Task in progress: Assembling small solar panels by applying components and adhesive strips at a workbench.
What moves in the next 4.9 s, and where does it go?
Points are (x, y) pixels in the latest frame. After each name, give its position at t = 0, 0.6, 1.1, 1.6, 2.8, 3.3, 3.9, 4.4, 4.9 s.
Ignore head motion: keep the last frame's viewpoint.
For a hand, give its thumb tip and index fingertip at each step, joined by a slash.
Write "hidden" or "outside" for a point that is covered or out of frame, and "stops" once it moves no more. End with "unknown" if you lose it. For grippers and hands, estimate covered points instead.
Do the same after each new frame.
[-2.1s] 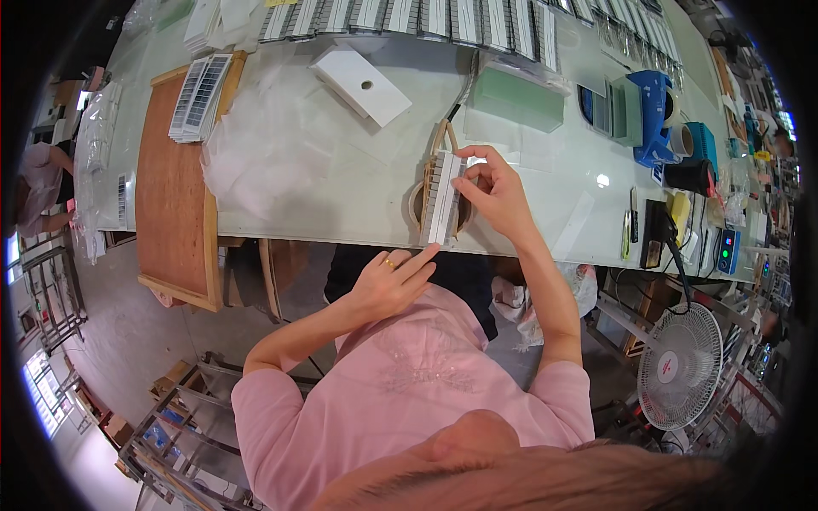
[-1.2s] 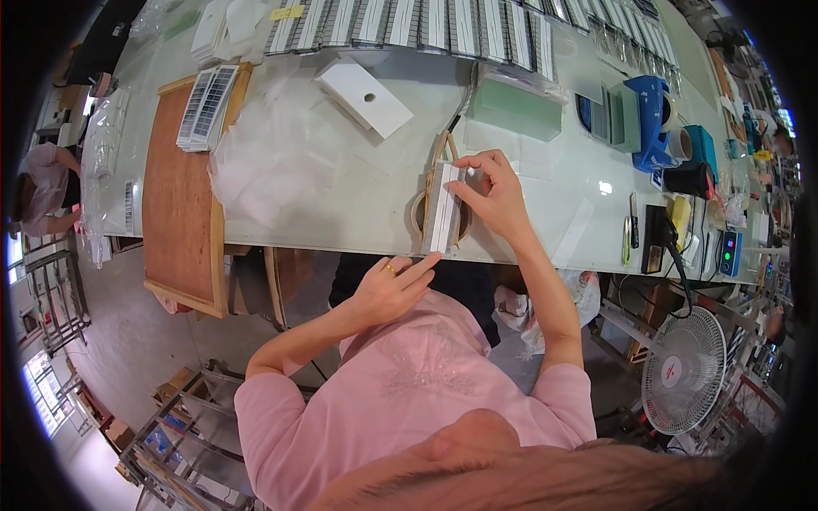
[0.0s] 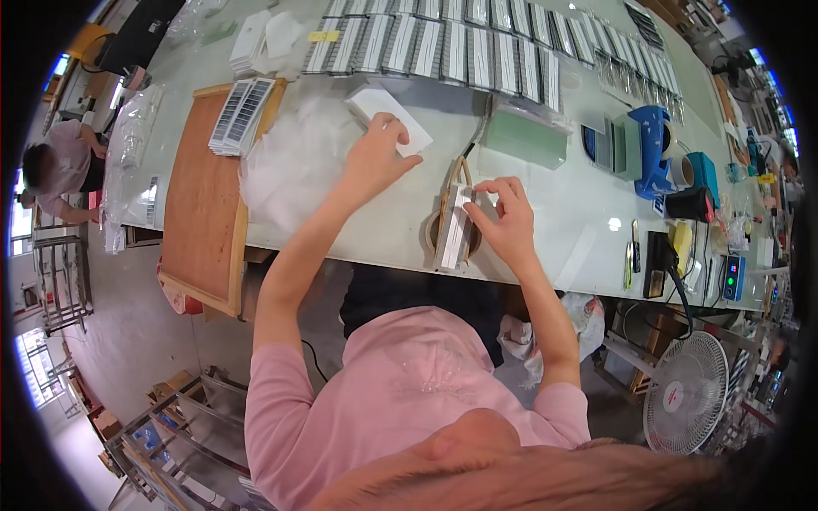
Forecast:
solar cell strip / small panel: (454, 227) (452, 228) (452, 228) hidden hidden (461, 230) (445, 241) (399, 243) (224, 113)
white backing sheet with hole: (391, 120) (389, 120) (389, 121) (460, 216) (456, 226) hidden hidden hidden hidden
left hand: (415, 157)/(402, 139) (404, 146)/(401, 142) (401, 145)/(400, 139) (426, 263)/(441, 256) (431, 265)/(439, 258) (447, 232)/(438, 208) (433, 241)/(421, 223) (384, 242)/(392, 231) (212, 117)/(214, 108)
right hand: (471, 206)/(480, 189) (449, 169)/(455, 159) (410, 127)/(422, 125) (472, 217)/(473, 220) (450, 275)/(465, 253) (485, 223)/(507, 211) (468, 234)/(492, 211) (468, 223)/(491, 205) (472, 224)/(486, 211)

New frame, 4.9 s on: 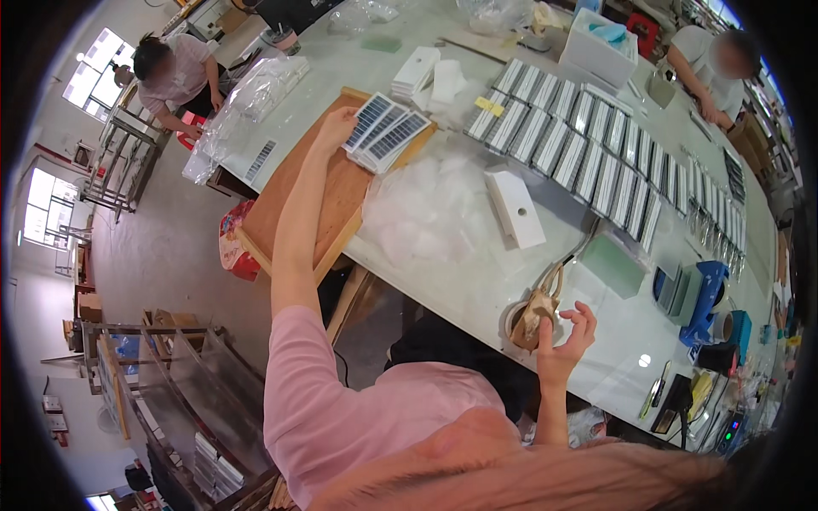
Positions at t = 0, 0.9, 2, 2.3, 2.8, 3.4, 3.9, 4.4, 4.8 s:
solar cell strip / small panel: (367, 121) (389, 142) (376, 128) stops
stack of solar cell strips: (649, 221) (649, 221) (642, 219) (646, 219) (642, 246) (606, 346) (581, 356) (588, 350) (593, 350)
left hand: (355, 119)/(360, 112) (420, 140)/(391, 108) (628, 261)/(629, 263) (630, 238)/(629, 241) (628, 248)/(625, 243) (583, 351)/(583, 337) (562, 369)/(563, 330) (570, 369)/(571, 328) (487, 269)/(489, 259)
right hand: (547, 321)/(563, 315) (553, 316)/(569, 313) (647, 192)/(649, 186) (648, 190)/(650, 187) (651, 213)/(654, 212) (609, 341)/(602, 333) (577, 350)/(579, 347) (581, 346)/(587, 353) (603, 276)/(611, 265)

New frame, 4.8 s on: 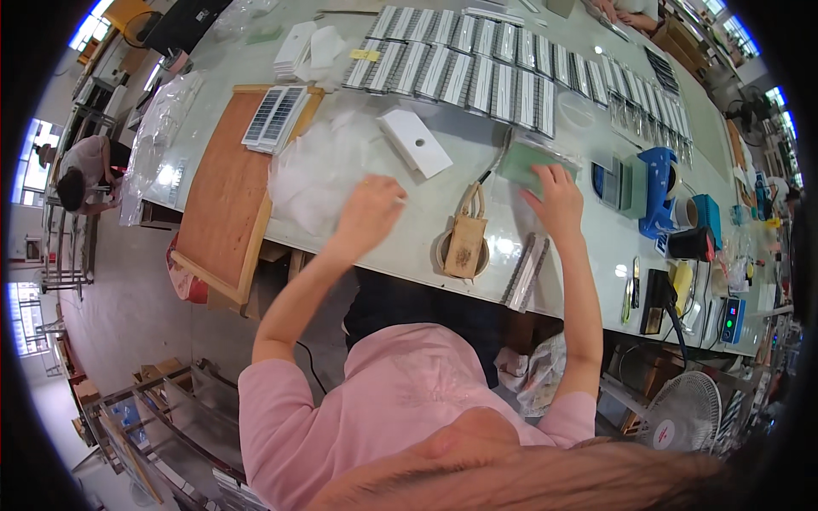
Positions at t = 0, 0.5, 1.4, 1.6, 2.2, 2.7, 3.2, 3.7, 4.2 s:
translucent film strip: hidden (411, 195) (462, 245) (464, 249) (466, 251) (467, 242) stops
left hand: (404, 211)/(401, 200) (411, 203)/(416, 199) (430, 279)/(439, 261) (439, 278)/(444, 260) (441, 282)/(444, 277) (439, 282)/(443, 276) (440, 286)/(445, 279) (440, 305)/(446, 296) (440, 307)/(442, 302)
right hand: (531, 186)/(537, 172) (549, 177)/(566, 149) (474, 240)/(481, 241) (475, 239)/(482, 237) (479, 229)/(489, 228) (476, 227)/(490, 218) (530, 268)/(551, 233) (534, 262)/(551, 237) (534, 253)/(543, 230)

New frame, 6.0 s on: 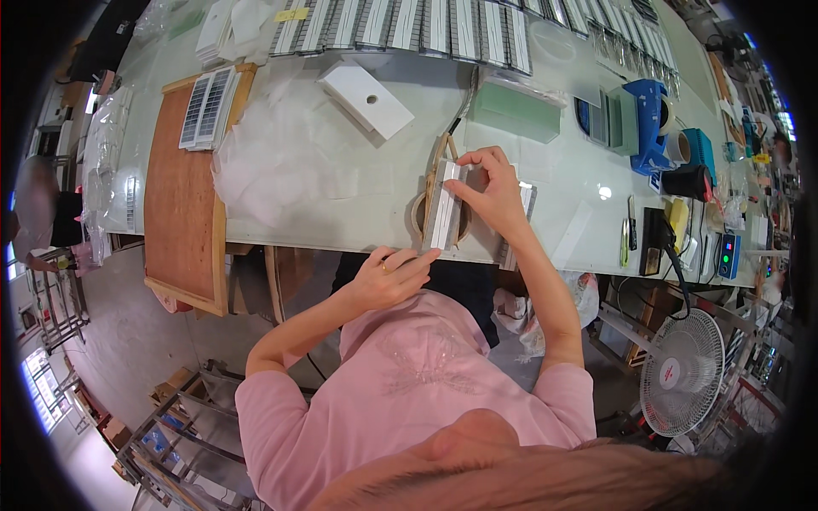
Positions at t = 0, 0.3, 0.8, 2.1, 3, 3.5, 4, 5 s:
solar cell strip / small panel: (442, 206) (442, 205) (443, 205) hidden hidden (460, 212) (433, 220) (229, 142)
white backing sheet with hole: (369, 98) (369, 98) (369, 98) (447, 208) (446, 205) hidden hidden hidden
left hand: (419, 273)/(423, 269) (420, 271)/(420, 267) (420, 272)/(424, 268) (419, 257)/(422, 253) (421, 248)/(424, 243) (439, 219)/(440, 177) (423, 223)/(404, 201) (226, 155)/(227, 135)
right hand: (450, 186)/(462, 164) (449, 186)/(462, 165) (448, 185)/(461, 166) (461, 204)/(471, 207) (459, 209)/(475, 205) (475, 206)/(496, 196) (457, 207)/(482, 190) (509, 142)/(525, 123)

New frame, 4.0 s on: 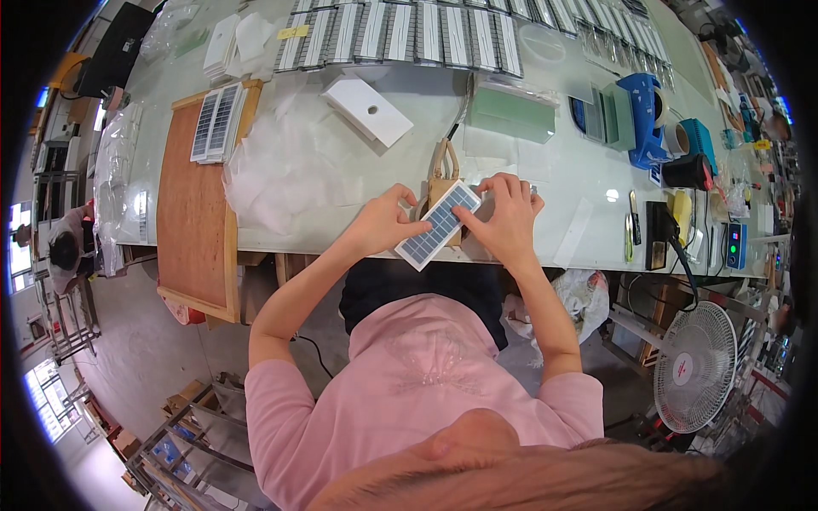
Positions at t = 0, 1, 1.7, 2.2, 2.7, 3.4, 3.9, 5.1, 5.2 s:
solar cell strip / small panel: (437, 225) (241, 155) (208, 129) (202, 127) stops
translucent film strip: hidden hidden hidden hidden (417, 206) (419, 276) (432, 209) (445, 209) (445, 210)
clear glass plate: hidden (521, 109) (547, 87) (450, 201) (449, 205) (446, 214) hidden hidden hidden
left hand: (428, 228)/(409, 208) (237, 168)/(238, 149) (192, 131)/(187, 126) (372, 192)/(373, 174) (409, 206)/(421, 181) (352, 193)/(356, 181) (416, 248)/(414, 238) (415, 254)/(426, 245) (415, 253)/(426, 245)
right hand: (460, 211)/(483, 194) (507, 146)/(522, 126) (558, 93)/(559, 86) (462, 196)/(468, 159) (417, 209)/(424, 204) (442, 267)/(445, 264) (462, 207)/(467, 202) (464, 188)/(472, 185) (464, 189)/(473, 185)

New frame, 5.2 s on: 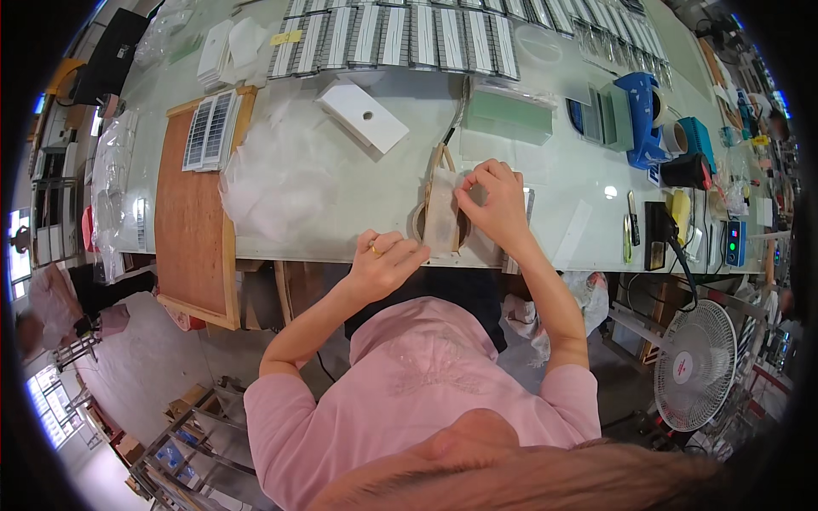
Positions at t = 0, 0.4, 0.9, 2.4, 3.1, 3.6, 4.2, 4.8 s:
solar cell strip: hidden hidden hidden hidden (522, 225) (450, 208) (443, 211) (443, 210)
left hand: (413, 259)/(423, 250) (415, 259)/(423, 251) (423, 262)/(428, 253) (426, 283)/(425, 276) unknown
right hand: (461, 193)/(469, 189) (460, 193)/(469, 186) (519, 210)/(529, 187) (509, 226)/(537, 171) (528, 209)/(539, 182) (465, 187)/(471, 164) (451, 190)/(458, 170) (451, 189)/(459, 169)

